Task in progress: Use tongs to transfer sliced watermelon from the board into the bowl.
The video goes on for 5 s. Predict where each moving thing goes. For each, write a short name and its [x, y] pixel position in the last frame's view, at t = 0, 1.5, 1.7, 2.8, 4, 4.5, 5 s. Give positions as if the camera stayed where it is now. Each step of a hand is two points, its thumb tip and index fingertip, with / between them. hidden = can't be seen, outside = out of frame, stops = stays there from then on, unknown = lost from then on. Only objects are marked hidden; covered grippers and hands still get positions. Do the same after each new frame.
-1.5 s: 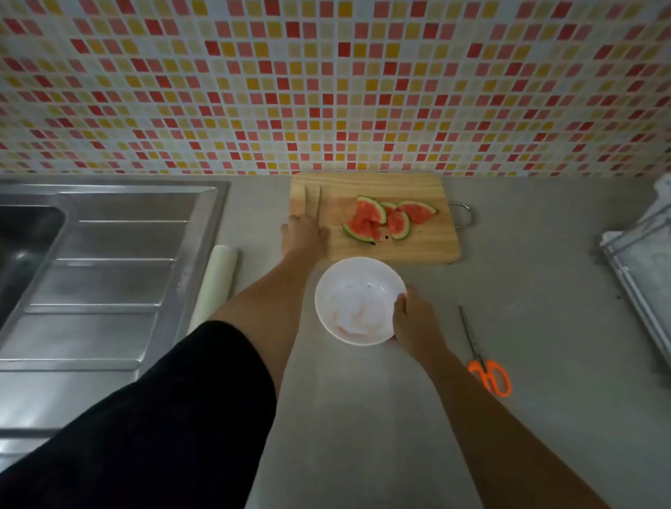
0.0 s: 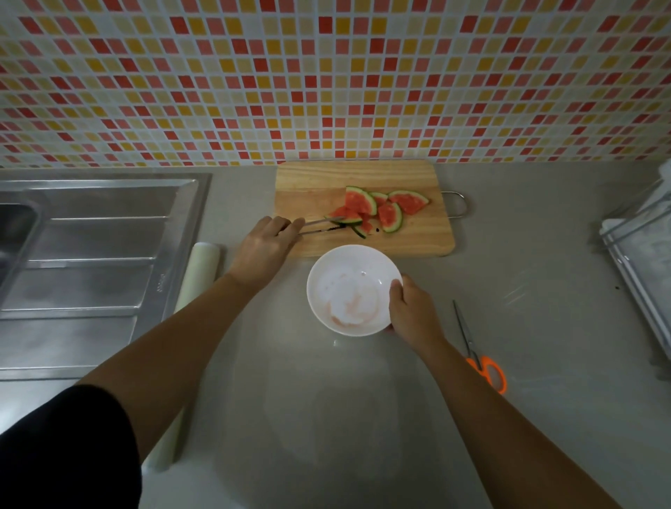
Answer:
metal tongs: [315, 227] [337, 210] [341, 212] [307, 249] [334, 211] [315, 263] [323, 218]
watermelon slice: [345, 215] [353, 285] stops
watermelon slice: [361, 199] [361, 199] [361, 199] [372, 277] stops
watermelon slice: [380, 198] [380, 198] [380, 198] [380, 198] [376, 204] [363, 279] [365, 306]
left hand: [295, 235]/[295, 222] [316, 227]/[320, 206] [317, 231]/[323, 211] [294, 246]/[293, 232] [322, 219]/[320, 222] [287, 262]/[290, 264] [311, 215]/[306, 222]
right hand: [395, 279]/[389, 279] [398, 274]/[386, 288] [397, 274]/[385, 289] [398, 275]/[387, 289] [397, 272]/[384, 284] [398, 269]/[387, 284] [406, 271]/[396, 286]

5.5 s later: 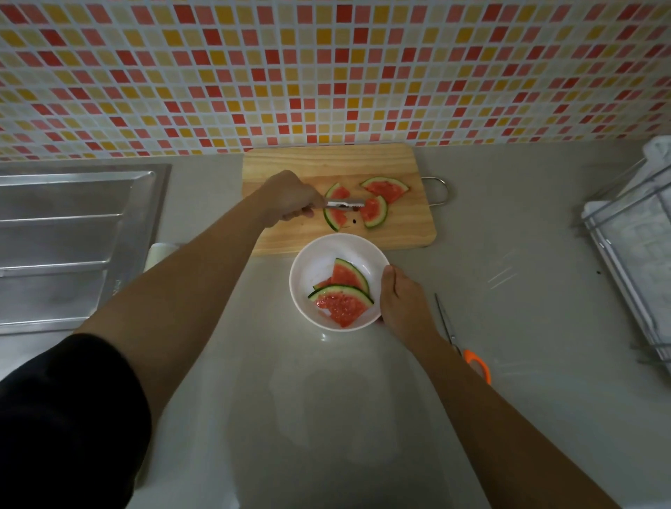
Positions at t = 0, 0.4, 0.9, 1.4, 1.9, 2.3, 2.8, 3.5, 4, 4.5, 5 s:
metal tongs: [335, 205] [346, 205] [327, 192] [308, 256] [303, 201] [313, 204] [307, 204] [295, 205] [313, 182] [320, 190] [320, 189]
watermelon slice: [374, 211] [378, 214] [366, 200] [349, 279] stops
left hand: [323, 207]/[315, 214] [332, 206]/[322, 213] [312, 197]/[304, 202] [294, 250]/[287, 256] [298, 204]/[287, 215] [295, 212]/[296, 213] [300, 208]/[286, 216] [294, 196]/[279, 213] [305, 178]/[287, 195] [318, 187]/[307, 184] [318, 187]/[313, 194]

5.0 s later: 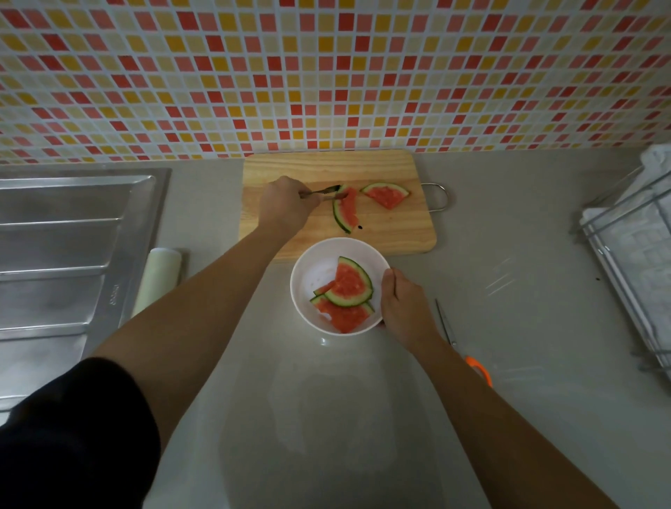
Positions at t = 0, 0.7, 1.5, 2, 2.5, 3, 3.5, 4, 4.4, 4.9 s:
metal tongs: [321, 194] [306, 252] [334, 190] [352, 189] [352, 188] [320, 209] [287, 262] [271, 200] [271, 193] [272, 205]
watermelon slice: [345, 209] [320, 279] [314, 282] stops
watermelon slice: [385, 194] [385, 194] [385, 194] [385, 194] [391, 194] [374, 215] [335, 276] [309, 331] stops
left hand: [319, 192]/[313, 199] [303, 250]/[301, 242] [326, 182]/[331, 185] [346, 188]/[349, 174] [347, 190]/[344, 186] [302, 205]/[310, 202] [280, 264]/[289, 242] [262, 204]/[260, 203] [265, 209]/[260, 215] [287, 245]/[283, 274]

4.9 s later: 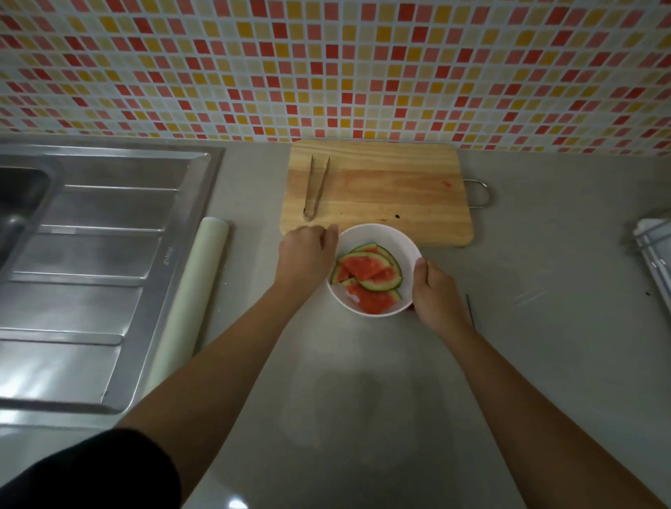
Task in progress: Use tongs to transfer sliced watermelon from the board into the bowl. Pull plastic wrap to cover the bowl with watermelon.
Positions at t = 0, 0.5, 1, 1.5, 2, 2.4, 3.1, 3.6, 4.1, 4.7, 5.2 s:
white bowl: [374, 270] [353, 309] stops
roll of plastic wrap: [189, 307] [189, 307] [189, 307] [197, 306] [205, 275] [272, 260] [275, 263] [261, 262] [274, 264] [266, 239] [247, 199]
left hand: [327, 225]/[320, 252] [303, 275]/[300, 302] [213, 286]/[212, 319] [191, 319]/[174, 320] [196, 294]/[192, 293] [249, 284]/[258, 269] [250, 286]/[263, 280] [242, 289]/[244, 263] [259, 288]/[260, 274] [268, 264]/[245, 242] [238, 209]/[223, 199]
right hand: [419, 259]/[407, 275] [400, 291]/[392, 309] [336, 261]/[343, 241] [232, 271]/[245, 275] [244, 185]/[236, 219] [342, 157]/[328, 185] [333, 172]/[324, 182] [311, 134]/[294, 158] [356, 152]/[346, 163] [373, 157]/[362, 171] [260, 235]/[257, 257]

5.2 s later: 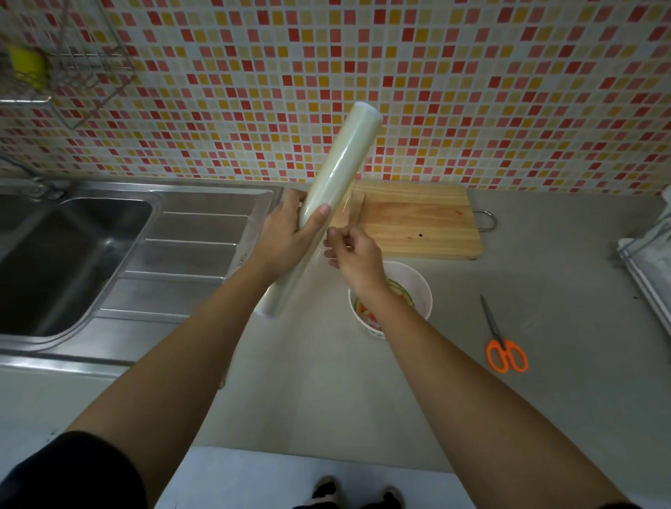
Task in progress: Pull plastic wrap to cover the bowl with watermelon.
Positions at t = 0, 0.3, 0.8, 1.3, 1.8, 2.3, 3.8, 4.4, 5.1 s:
roll of plastic wrap: [320, 209] [315, 201] [321, 184] [321, 166] [308, 193] [317, 226] [372, 301] [348, 296] [322, 304]
left hand: [326, 206]/[311, 204] [316, 192]/[311, 202] [322, 180]/[317, 186] [318, 159]/[321, 179] [308, 162]/[311, 174] [334, 201]/[317, 220] [381, 288]/[380, 283] [360, 284]/[361, 293] [330, 294]/[329, 291]
right hand: [333, 227]/[331, 240] [340, 228]/[331, 242] [316, 255]/[313, 261] [302, 266]/[300, 271] [371, 203]/[345, 225] [368, 198]/[344, 207] [463, 285]/[449, 288] [450, 276]/[440, 282] [442, 277]/[436, 282]

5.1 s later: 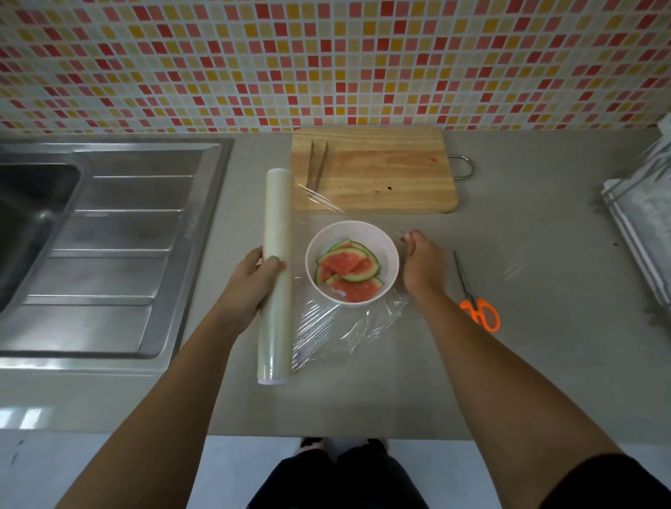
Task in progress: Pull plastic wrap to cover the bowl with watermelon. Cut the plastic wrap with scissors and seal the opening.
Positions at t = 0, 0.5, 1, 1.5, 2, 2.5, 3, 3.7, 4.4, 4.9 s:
roll of plastic wrap: [277, 274] [267, 277] [264, 277] [268, 276] [262, 278] stops
orange-handled scissors: [471, 299] [471, 299] [471, 299] [471, 299] [471, 299] [471, 299] [469, 296] [468, 292] [463, 276] [407, 233]
left hand: [282, 263]/[284, 259] [275, 253]/[266, 250] [281, 250]/[255, 230] [286, 253]/[258, 230] [271, 251]/[253, 244] [266, 252]/[247, 247] stops
right hand: [411, 235]/[406, 240] [412, 233]/[408, 239] [411, 237]/[406, 244] [398, 239]/[397, 240] [396, 239]/[394, 241] [400, 234]/[396, 237] [408, 229]/[406, 230] [465, 304]/[476, 289] [463, 303]/[469, 271] [393, 240]/[387, 244]

